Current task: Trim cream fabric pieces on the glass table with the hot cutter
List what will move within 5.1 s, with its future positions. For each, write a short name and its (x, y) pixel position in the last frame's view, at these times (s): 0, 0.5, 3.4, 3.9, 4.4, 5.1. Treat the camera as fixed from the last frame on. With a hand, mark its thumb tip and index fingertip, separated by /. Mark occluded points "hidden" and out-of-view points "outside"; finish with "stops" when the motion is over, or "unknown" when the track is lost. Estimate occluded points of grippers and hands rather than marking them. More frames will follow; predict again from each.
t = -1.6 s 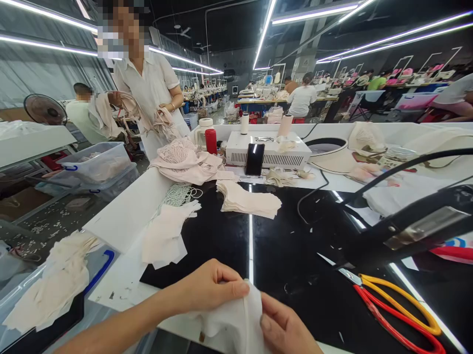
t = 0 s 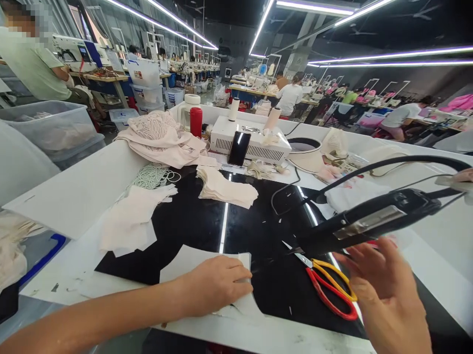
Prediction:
black hot cutter: (370, 220) (349, 223) hidden hidden hidden (318, 220)
left hand: (237, 281)/(245, 290) (242, 274)/(245, 278) unknown

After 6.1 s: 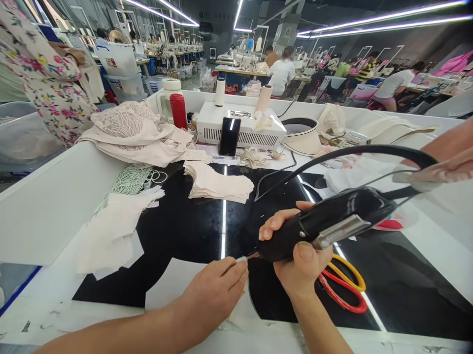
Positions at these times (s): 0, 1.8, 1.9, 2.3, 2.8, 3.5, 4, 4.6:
black hot cutter: (328, 222) hidden (306, 217) (347, 233) (336, 238) (394, 261) (397, 271) (387, 269)
cream fabric piece with seam: (194, 285) hidden (194, 266) (194, 283) (194, 282) (205, 267) (198, 265) (198, 264)

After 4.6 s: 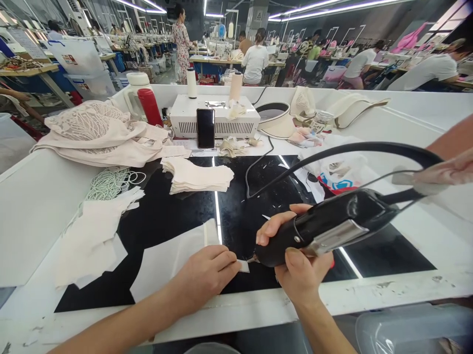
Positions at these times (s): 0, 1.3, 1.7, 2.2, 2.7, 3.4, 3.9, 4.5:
black hot cutter: (327, 226) (324, 225) (323, 226) (332, 229) (341, 235) (333, 239) (330, 240) (301, 220)
left hand: (231, 263)/(240, 266) (230, 261)/(237, 262) (233, 263)/(240, 262) (230, 262)/(239, 262) (232, 262)/(239, 263) (213, 249)/(228, 250) (220, 259)/(226, 266) (221, 261)/(227, 265)
right hand: (286, 244)/(292, 214) (283, 240)/(292, 208) (279, 238)/(290, 211) (290, 245)/(297, 215) (298, 248)/(302, 215) (286, 256)/(295, 221) (288, 256)/(297, 221) (264, 232)/(275, 204)

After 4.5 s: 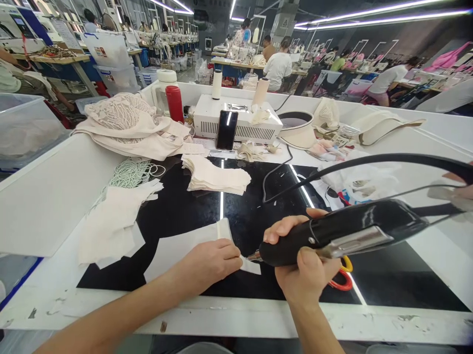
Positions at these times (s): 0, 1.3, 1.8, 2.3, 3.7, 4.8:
black hot cutter: (344, 234) (351, 251) (371, 257) (363, 253) (335, 219) (322, 220)
cream fabric piece with seam: (196, 248) (194, 246) (195, 245) (196, 245) (211, 267) (210, 269)
left hand: (234, 263)/(239, 268) (233, 263)/(239, 268) (231, 262)/(239, 268) (228, 257)/(236, 263) (236, 267)/(244, 251) (236, 268)/(245, 251)
right hand: (299, 241)/(310, 214) (301, 260)/(310, 226) (319, 263)/(328, 230) (317, 256)/(327, 228) (300, 228)/(305, 221) (291, 227)/(294, 220)

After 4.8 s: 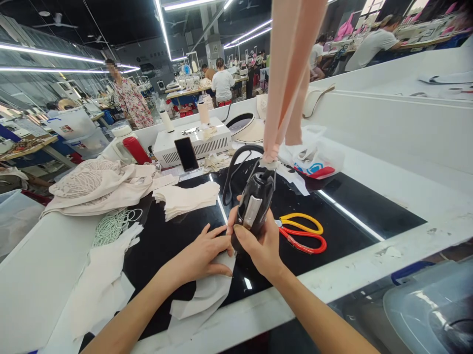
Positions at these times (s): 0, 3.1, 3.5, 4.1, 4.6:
black hot cutter: (253, 206) (242, 220) (257, 219) (282, 230) (286, 237)
cream fabric piece with seam: (205, 290) hidden (215, 271) (208, 286) (207, 291)
right hand: (232, 223)/(237, 215) (216, 251)/(237, 225) (235, 245)/(244, 227) (256, 254)/(257, 222) (258, 261)/(259, 229)

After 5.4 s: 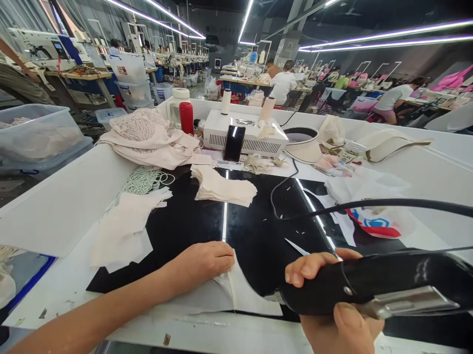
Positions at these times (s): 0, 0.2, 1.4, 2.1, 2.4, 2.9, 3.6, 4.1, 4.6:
black hot cutter: (384, 287) (359, 253) (318, 237) (351, 254) (342, 254) (333, 254) (390, 286) (432, 331) (429, 328)
cream fabric piece with seam: (214, 292) (213, 294) (215, 293) (218, 293) (217, 293) (215, 291) (218, 289) (204, 281) (203, 281)
right hand: (340, 293)/(335, 253) (319, 258)/(322, 230) (284, 244)/(293, 221) (308, 263)/(315, 233) (296, 263)/(304, 232) (287, 260)/(299, 234) (329, 291)/(332, 253) (360, 330)/(355, 281) (353, 331)/(354, 281)

